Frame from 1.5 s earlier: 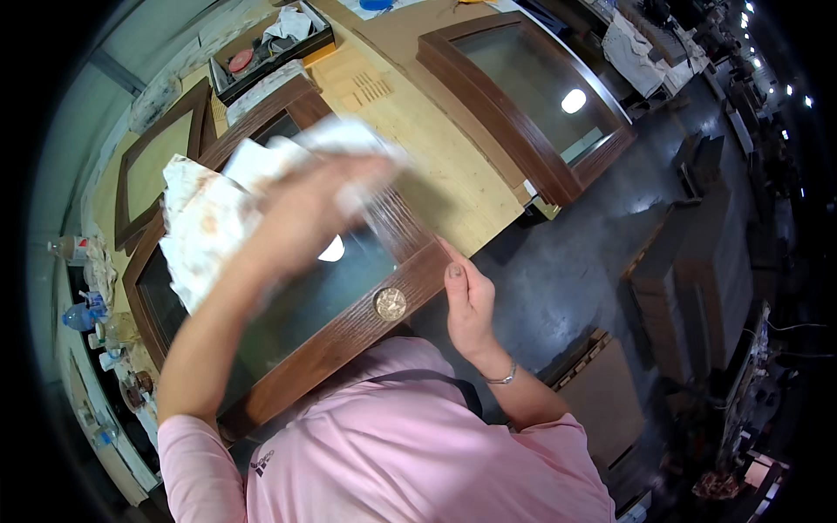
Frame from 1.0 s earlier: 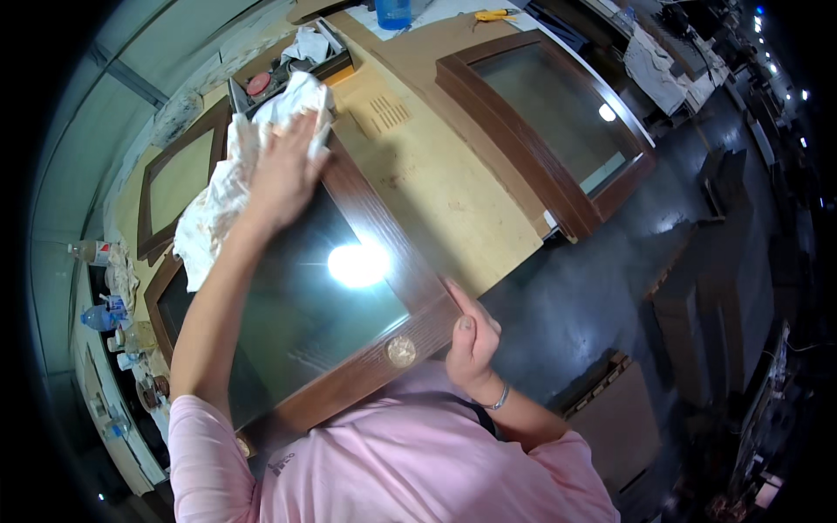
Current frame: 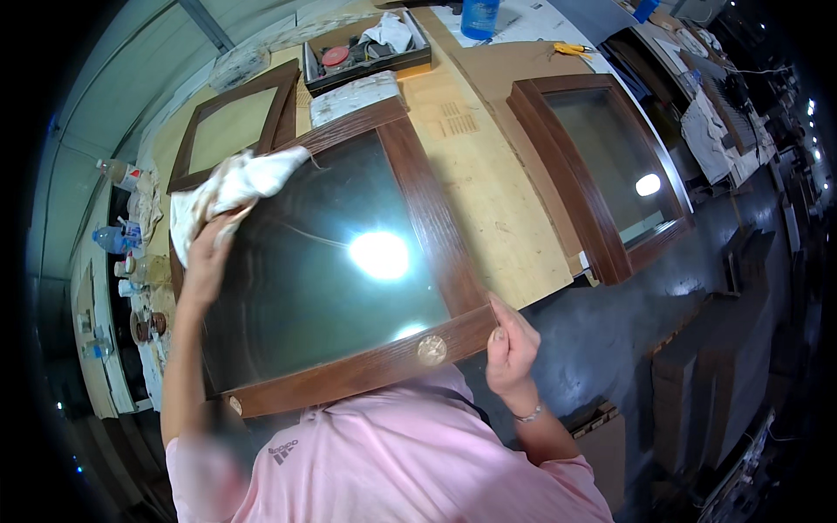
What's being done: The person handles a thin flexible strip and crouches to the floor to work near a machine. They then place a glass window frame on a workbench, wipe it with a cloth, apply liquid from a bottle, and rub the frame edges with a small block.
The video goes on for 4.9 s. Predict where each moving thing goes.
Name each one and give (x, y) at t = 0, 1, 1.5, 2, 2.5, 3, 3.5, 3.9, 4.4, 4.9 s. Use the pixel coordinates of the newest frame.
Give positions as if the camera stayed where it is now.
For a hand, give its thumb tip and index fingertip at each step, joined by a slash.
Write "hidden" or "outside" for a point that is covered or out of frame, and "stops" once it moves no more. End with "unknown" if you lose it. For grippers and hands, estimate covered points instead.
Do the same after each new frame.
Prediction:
wooden frame with glass pane: (320, 259) (338, 263) (333, 262) (315, 269) (324, 260) (329, 255) (333, 239) (329, 250) (332, 253) (329, 257)
stained white cloth: (229, 190) (208, 211) (219, 205) (215, 333) (189, 300) (211, 329) (214, 340) (179, 238) (189, 344) (187, 232)
left hand: (234, 239)/(245, 223) (262, 211)/(267, 187) (255, 236)/(255, 206) (255, 374)/(260, 333) (222, 361)/(225, 332) (215, 394)/(219, 371) (229, 396)/(229, 371) (199, 272)/(193, 243) (163, 375)/(179, 370) (198, 263)/(201, 239)
right hand: (502, 321)/(494, 293) (418, 205)/(444, 184) (422, 206)/(448, 180) (429, 199)/(453, 169) (433, 189)/(465, 157) (435, 185)/(465, 152) (440, 186)/(469, 151) (434, 187)/(461, 154) (434, 192)/(465, 158) (435, 195)/(463, 162)

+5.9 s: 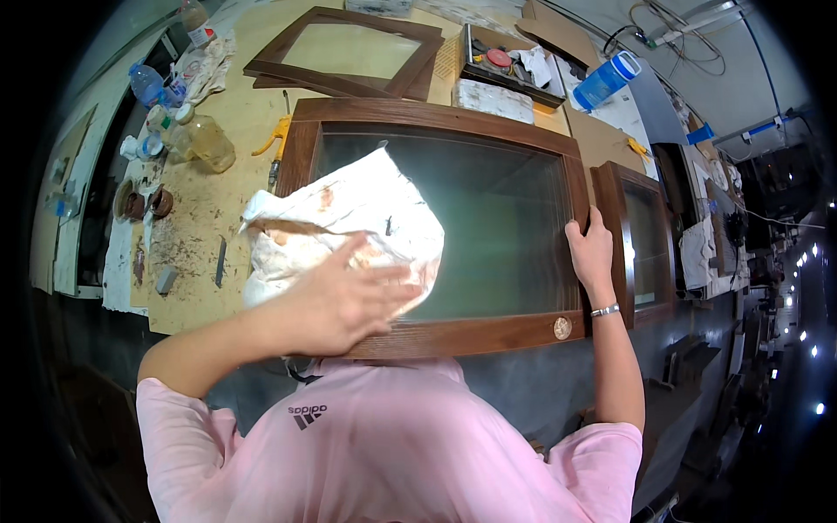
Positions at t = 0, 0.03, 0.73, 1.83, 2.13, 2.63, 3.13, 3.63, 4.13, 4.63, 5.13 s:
wooden frame with glass pane: (445, 222) (450, 223) (454, 216) (505, 228) (518, 229) (526, 233) (509, 231) (494, 240) (468, 239) (435, 238) (434, 230)
stained white cloth: (347, 229) (346, 215) (403, 237) (509, 200) (525, 187) (486, 149) (270, 151) (360, 167) (325, 229) (177, 409) (192, 346)
left hand: (378, 316)/(413, 295) (372, 284)/(402, 258) (432, 339)/(471, 293) (536, 255)/(551, 230) (561, 230)/(581, 213) (560, 163)/(565, 137) (288, 159)/(279, 155) (403, 218)/(403, 188) (314, 335)/(320, 315) (79, 428)/(67, 384) (105, 354)/(108, 321)
right hand: (574, 222)/(589, 210) (574, 221)/(590, 211) (569, 217)/(584, 213) (566, 308)/(578, 266) (567, 307)/(576, 265) (565, 308)/(578, 264) (566, 308)/(576, 264) (573, 306)/(578, 265) (582, 299)/(584, 265) (517, 342)/(521, 293) (497, 341)/(485, 303)

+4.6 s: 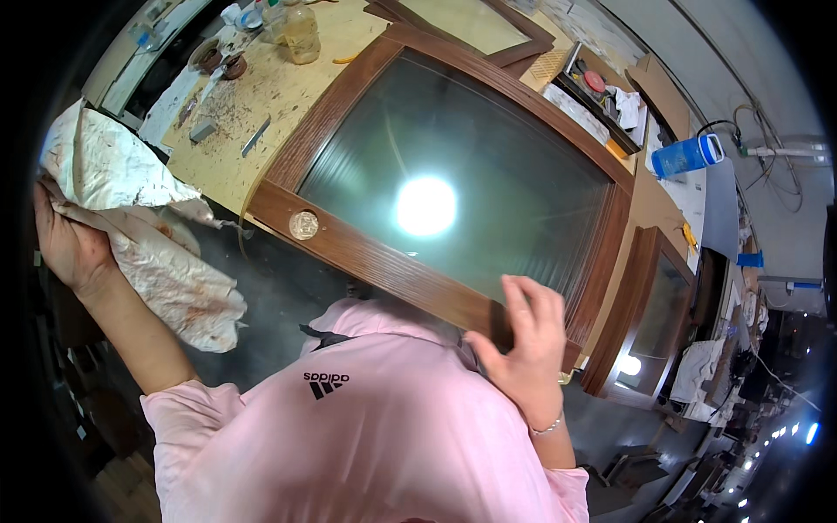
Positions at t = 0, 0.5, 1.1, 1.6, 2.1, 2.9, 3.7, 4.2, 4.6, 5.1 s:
wooden frame with glass pane: (451, 183) (459, 183) (455, 176) (551, 86) (489, 137) (454, 191) (449, 192) (438, 155) stops
stained white cloth: (137, 216) (184, 172) (208, 179) (219, 197) (218, 204) (258, 133) (281, 169) (306, 100) (320, 229) (482, 298)
thin dark scraper strip: (255, 136) (255, 136) (255, 136) (255, 136) (255, 136) (255, 136) (255, 136) (255, 136) (261, 129) (272, 107)
right hand: (483, 332)/(511, 278) (465, 325)/(470, 274) (627, 336)/(633, 294) (762, 94)/(756, 83) (612, 56)/(613, 70) (531, 117)/(557, 116) (531, 111)/(558, 116) (408, 121)/(432, 74) (469, 327)/(461, 269) (514, 264)/(523, 257)

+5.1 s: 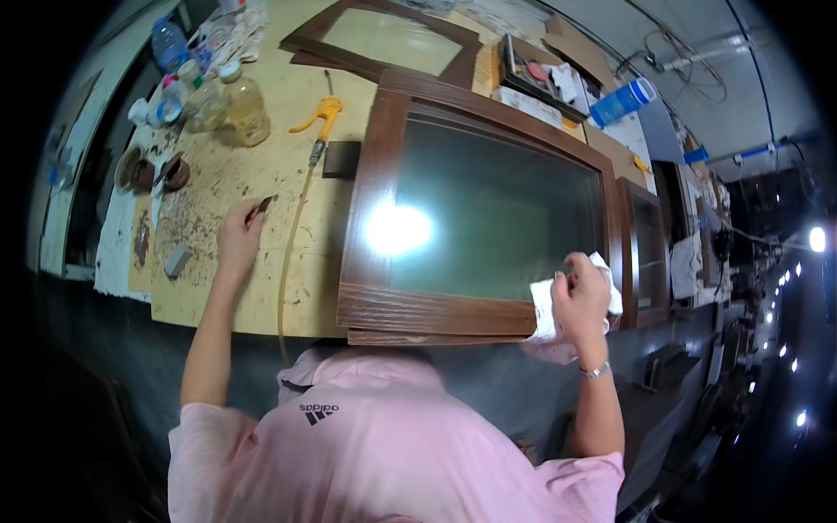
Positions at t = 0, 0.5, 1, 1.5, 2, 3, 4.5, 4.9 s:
stained white cloth: (556, 311) (556, 311) (566, 313) (565, 312) (565, 308) (569, 304) (583, 304) (611, 321)
thin dark scraper strip: (262, 207) (369, 216) (369, 204) (369, 208) (382, 86) (376, 62) (497, 165) (603, 168)
left hand: (263, 218)/(265, 205) (334, 224)/(363, 212) (337, 227)/(366, 214) (341, 224)/(369, 208) (370, 96)/(386, 85) (368, 68)/(381, 58) (482, 167)/(488, 158) (593, 164)/(593, 160)
right hand: (569, 277)/(573, 269) (561, 282)/(568, 271) (569, 293)/(570, 282) (571, 293)/(572, 286) (566, 292)/(570, 284) (564, 294)/(569, 285) (558, 291)/(564, 284) (603, 334)/(604, 335)

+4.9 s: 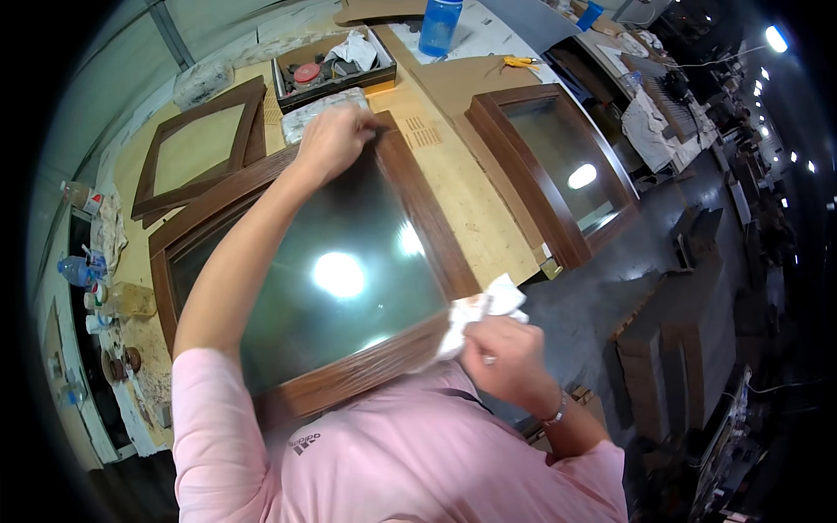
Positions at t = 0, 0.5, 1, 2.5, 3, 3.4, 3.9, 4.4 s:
wooden frame with glass pane: (320, 268) (320, 268) (305, 278) (317, 262) (315, 278) (321, 274) (329, 269) (325, 278)
stained white cloth: (477, 314) (531, 273) (517, 279) (509, 326) hidden hidden hidden hidden
thin dark scraper strip: (377, 127) (378, 129) (386, 181) (460, 276) (410, 191) (426, 183) (354, 125) (401, 156)
left hand: (364, 132)/(366, 126) (378, 153)/(383, 150) (367, 182)/(371, 171) (441, 263)/(453, 256) (392, 189)/(397, 178) (401, 172)/(406, 161) (344, 121)/(338, 126) (386, 154)/(389, 149)
right hand: (471, 337)/(470, 340) (526, 270)/(528, 266) (429, 280)/(454, 241) (481, 315)/(493, 290) (477, 307)/(483, 281) (482, 307)/(483, 281) (486, 307)/(484, 280) (489, 308)/(484, 281)

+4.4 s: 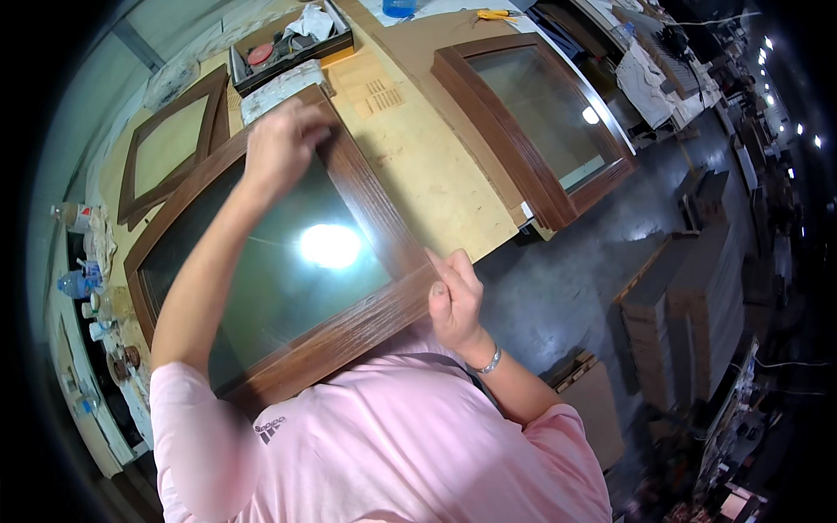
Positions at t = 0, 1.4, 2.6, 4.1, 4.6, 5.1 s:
wooden frame with glass pane: (277, 261) (241, 288) (251, 259) (260, 270) (243, 261) (243, 261)
stained white cloth: hidden (438, 313) hidden (434, 315) (491, 271) (514, 303)
thin dark scraper strip: (327, 127) (176, 393) (184, 401) (184, 401) hidden hidden
small gray block: hidden (158, 418) (125, 317) (318, 413) (451, 279) (299, 67)
left hand: (314, 127)/(318, 122) (175, 395)/(171, 389) (142, 307)/(135, 293) (339, 382)/(312, 394) (443, 309)/(428, 277) (296, 76)/(284, 58)
right hand: (433, 281)/(431, 250) (433, 226)/(433, 208) (431, 209)/(448, 204) (430, 228)/(430, 225) (506, 274)/(503, 271) (517, 297)/(517, 294)

